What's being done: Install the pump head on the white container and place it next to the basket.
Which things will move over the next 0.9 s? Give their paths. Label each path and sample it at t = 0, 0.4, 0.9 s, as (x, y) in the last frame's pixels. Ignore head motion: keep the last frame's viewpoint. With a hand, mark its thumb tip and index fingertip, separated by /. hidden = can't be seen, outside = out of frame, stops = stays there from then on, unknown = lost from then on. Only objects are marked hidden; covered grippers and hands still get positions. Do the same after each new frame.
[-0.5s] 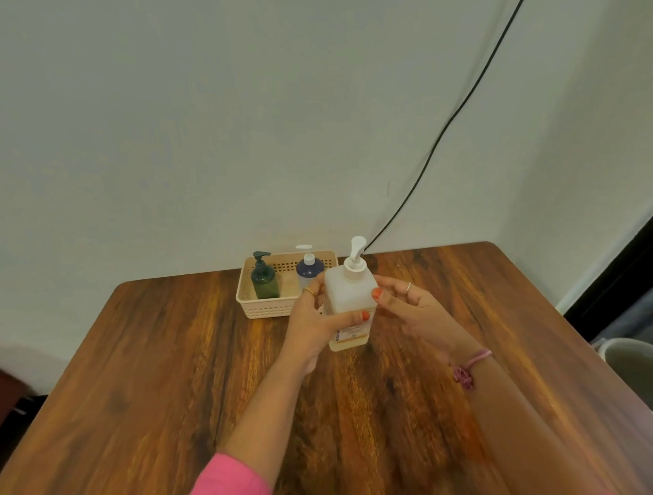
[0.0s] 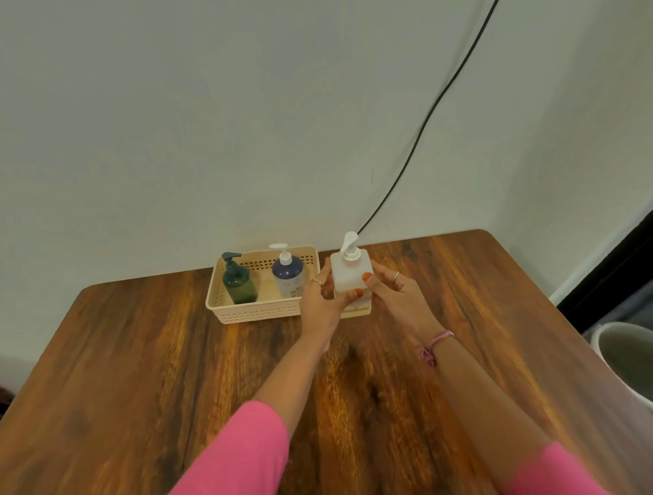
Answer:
white square pump bottle: (352, 280) (358, 262) (356, 266)
left hand: (360, 287)/(334, 260) (348, 271)/(343, 258) (344, 274)/(339, 261)
right hand: (367, 274)/(366, 259) (369, 259)/(370, 249) (365, 262)/(367, 255)

